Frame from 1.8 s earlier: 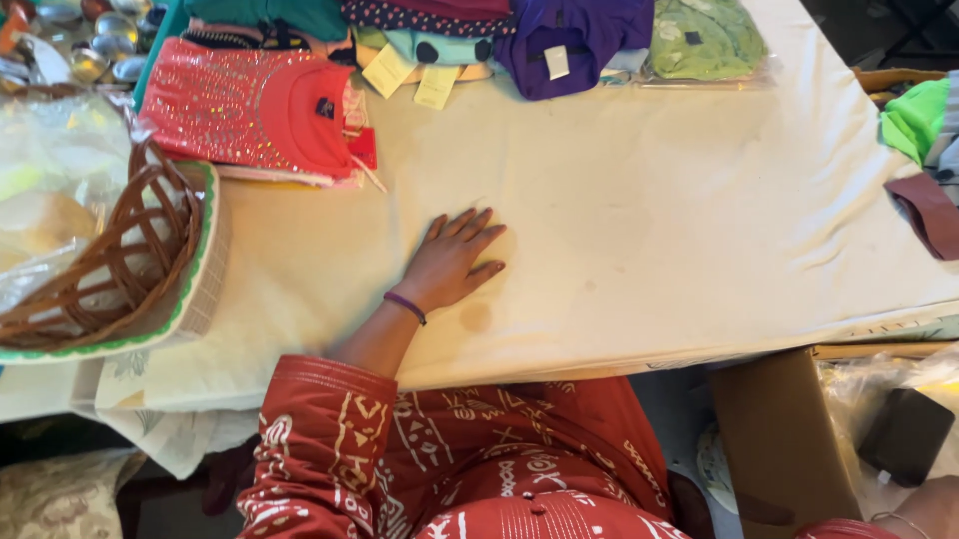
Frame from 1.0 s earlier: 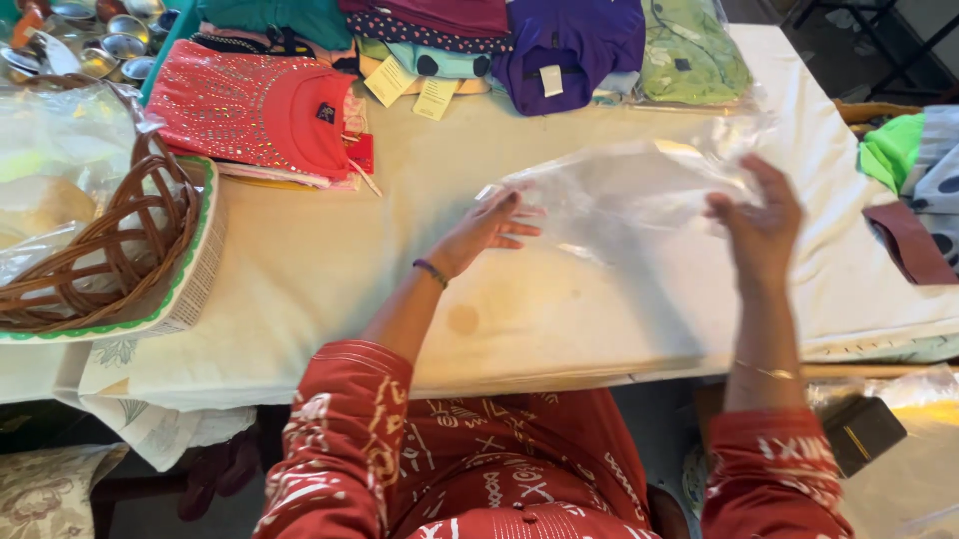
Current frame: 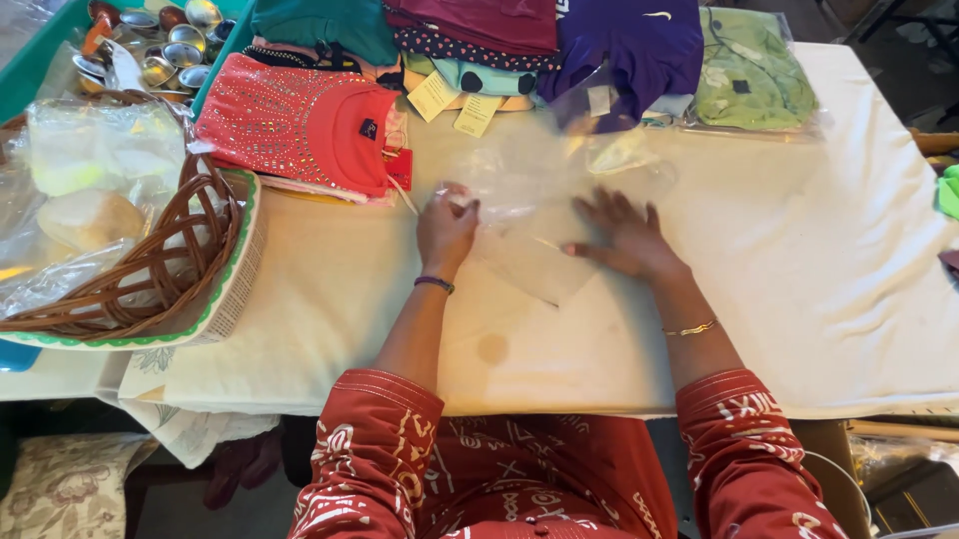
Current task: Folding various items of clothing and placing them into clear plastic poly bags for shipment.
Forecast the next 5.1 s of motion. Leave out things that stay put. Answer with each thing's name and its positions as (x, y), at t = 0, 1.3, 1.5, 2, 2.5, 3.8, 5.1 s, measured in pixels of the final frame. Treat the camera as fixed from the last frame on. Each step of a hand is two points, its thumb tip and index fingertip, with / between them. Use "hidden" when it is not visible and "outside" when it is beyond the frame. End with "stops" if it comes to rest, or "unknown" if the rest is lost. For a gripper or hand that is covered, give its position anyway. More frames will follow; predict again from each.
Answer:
clear plastic poly bag: (547, 202) (592, 211) stops
coral red sequined top: (300, 127) (307, 135) (305, 129) (502, 177) (578, 218) (559, 233) (561, 287)
black folded garment: hidden hidden hidden (291, 123) (291, 123) (297, 50) (565, 215)
left hand: (476, 203)/(465, 196) (216, 106)/(206, 107) (229, 100)/(205, 95) (517, 154)/(469, 97) (544, 196)/(535, 186) (252, 34)/(245, 17) (540, 225)/(493, 220)
right hand: (576, 242)/(590, 183) (550, 264)/(541, 237) (549, 263)/(541, 235) (546, 272)/(578, 169) (611, 201)/(586, 191) (567, 305)/(548, 267) (602, 234)/(626, 241)

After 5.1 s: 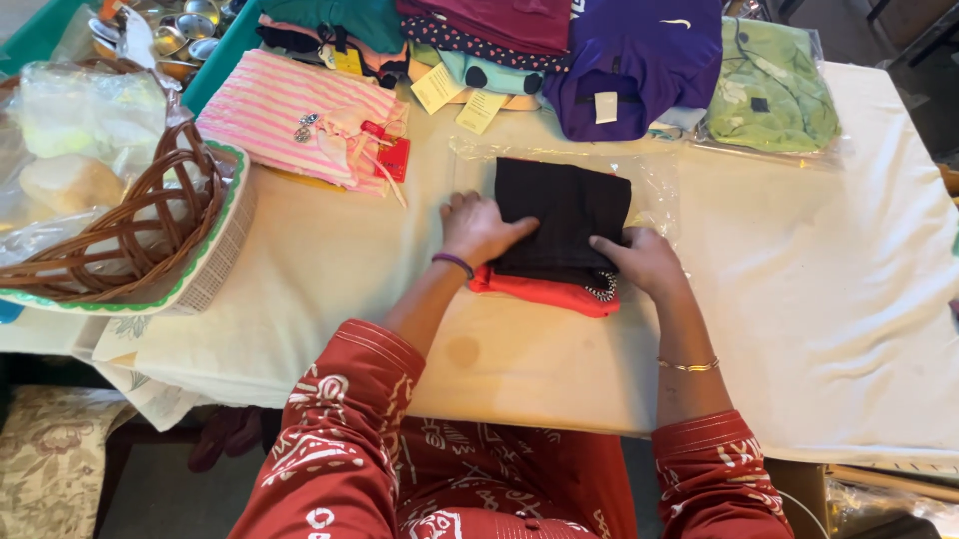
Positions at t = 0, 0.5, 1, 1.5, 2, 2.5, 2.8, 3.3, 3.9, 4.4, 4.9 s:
clear plastic poly bag: (566, 214) (566, 214) (566, 214) (566, 214) (518, 183) (540, 197) (551, 188) (581, 163) (568, 254) (560, 255) (559, 259)
coral red sequined top: (547, 292) (552, 295) (536, 210) (563, 237) (600, 205) (598, 338) (615, 340) (597, 211) (576, 290) (538, 299) (532, 303)
black folded garment: (560, 219) (554, 218) (582, 210) (591, 206) (641, 177) (599, 279) (595, 269) (642, 210) (571, 211) (558, 220) (541, 218)
left hand: (531, 226)/(486, 215) (529, 233)/(493, 202) (596, 289)/(567, 220) (469, 184)/(504, 164) (474, 232)/(482, 219) (532, 226)/(547, 199) (578, 244)/(606, 211) (610, 285)/(657, 240) (555, 359)/(527, 250) (539, 388)/(547, 352) (457, 187)/(446, 168)
right hand: (595, 243)/(620, 252) (583, 249)/(598, 192) (579, 218)/(574, 234) (561, 247)/(574, 247) (598, 224)/(608, 219) (611, 341)/(610, 323) (611, 317)/(615, 297) (613, 259)/(622, 251) (572, 225)/(600, 207) (566, 317)/(549, 267) (559, 306)/(548, 269)

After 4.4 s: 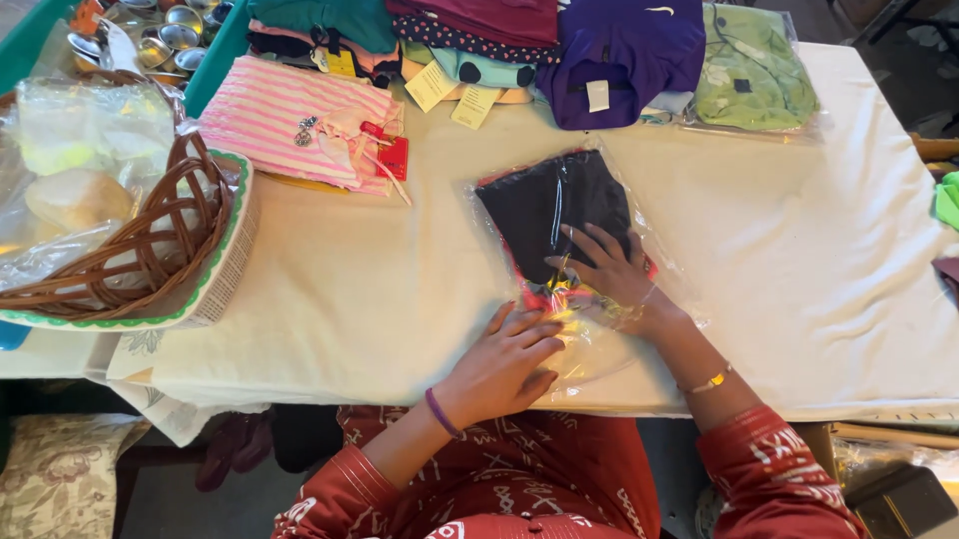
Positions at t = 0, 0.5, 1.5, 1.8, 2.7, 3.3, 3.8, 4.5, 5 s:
clear plastic poly bag: (572, 247) (562, 248) (541, 218) (547, 221) (551, 239) (573, 245) (574, 234) (611, 200) (754, 231)
coral red sequined top: (542, 293) (539, 298) (545, 277) (546, 281) (542, 268) (572, 245) (570, 237) (606, 203) (755, 232)
black folded garment: (557, 214) (541, 214) (537, 204) (542, 201) (553, 215) (640, 253) (640, 267) hidden hidden
left hand: (553, 381)/(558, 345) (452, 188)/(440, 169) (481, 297)/(485, 300) (481, 270)/(479, 255) (468, 286)/(472, 252) (505, 176)/(489, 162) (523, 195)/(514, 170) (574, 153)/(562, 111) (639, 214)/(608, 162)
right hand: (572, 309)/(552, 261) (565, 299)/(551, 263) (644, 289)/(633, 290) (622, 255)/(630, 256) (629, 262)/(616, 250) (646, 180)/(654, 166) (619, 201)/(645, 166) (727, 174)/(688, 148) (827, 235)/(832, 209)

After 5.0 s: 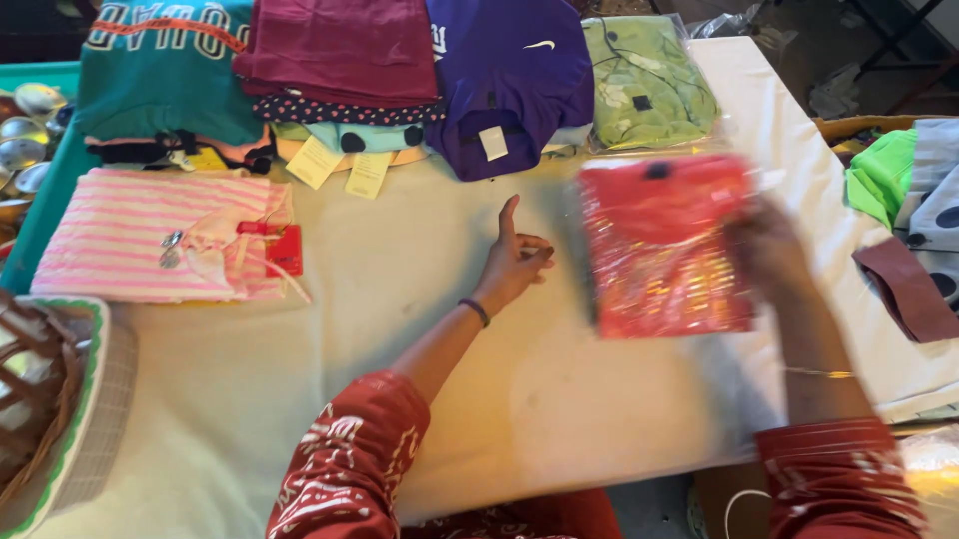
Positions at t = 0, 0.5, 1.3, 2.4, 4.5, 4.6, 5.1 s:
clear plastic poly bag: (667, 244) (828, 88) (768, 89) (719, 51) stops
coral red sequined top: (667, 247) (824, 92) (766, 91) (716, 52) stops
clear plastic poly bag: hidden hidden hidden hidden hidden (696, 260) (469, 208)
left hand: (550, 252)/(511, 201) (551, 259)/(530, 207) (551, 270)/(539, 230) (571, 297)/(568, 274) (412, 268)/(384, 221) (422, 277)/(398, 228) (441, 285)/(416, 241)
right hand: (736, 236)/(735, 209) (877, 73)/(875, 65) (776, 109)/(811, 82) (722, 173)/(762, 139) unknown

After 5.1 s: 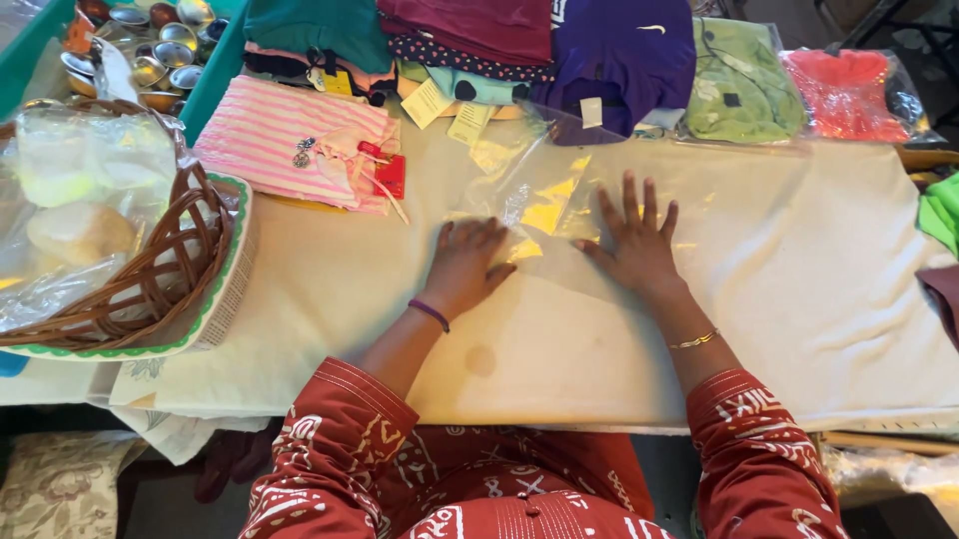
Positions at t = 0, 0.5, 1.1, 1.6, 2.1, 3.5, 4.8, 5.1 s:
clear plastic poly bag: (551, 195) (565, 226) stops
pink and white striped garment with red tags: (297, 144) (297, 144) (282, 132) (281, 134) (282, 124) (291, 140) (550, 223) (552, 212)
left hand: (511, 262)/(498, 216) (394, 181)/(352, 156) (286, 148)/(249, 178) (270, 155)/(241, 166) (294, 117)/(258, 119) (280, 146)/(230, 144) (512, 210)/(458, 182) (546, 248)/(519, 198)
right hand: (583, 242)/(606, 187) (590, 255)/(559, 229) (570, 259)/(540, 236) (568, 258)/(540, 235) (565, 257)/(538, 236) (548, 268)/(533, 237) (610, 199)/(621, 181) (579, 239)/(563, 206)

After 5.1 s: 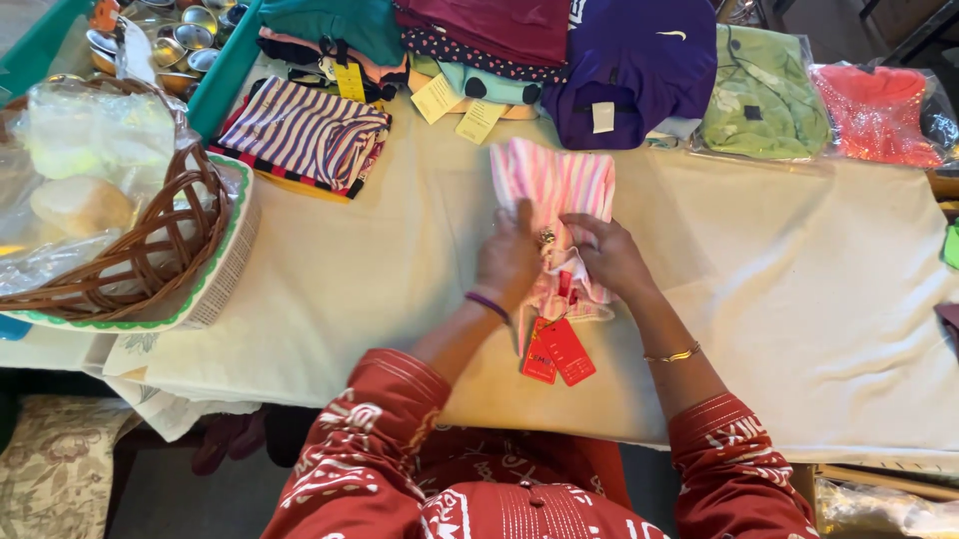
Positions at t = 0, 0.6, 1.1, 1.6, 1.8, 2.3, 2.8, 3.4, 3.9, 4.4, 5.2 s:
clear plastic poly bag: (577, 232) (577, 232) (529, 220) (512, 206) (458, 160) (497, 167) (530, 171) (485, 207) (460, 203) (518, 236) (549, 275)
pink and white striped garment with red tags: (554, 222) (571, 220) (579, 209) (598, 195) (616, 190) (681, 170) (488, 292) (562, 311) (535, 270) (512, 221) (543, 263)
left hand: (547, 257)/(524, 205) (456, 222)/(419, 208) (524, 247)/(509, 229) (488, 232)/(490, 213) (437, 196)/(463, 164) (506, 283)/(509, 269) (518, 285)/(534, 262) (500, 271)/(540, 226) (561, 307)/(603, 263) (613, 366)/(674, 332) (482, 207)/(449, 170)
right hand: (582, 250)/(568, 216) (556, 235)/(571, 207) (565, 229)/(577, 205) (582, 217)/(593, 198) (599, 209)/(611, 193) (650, 198)/(672, 170) (526, 345)/(515, 308) (596, 357)/(581, 317) (575, 323)/(571, 289) (536, 275)/(544, 228) (526, 320)/(514, 252)

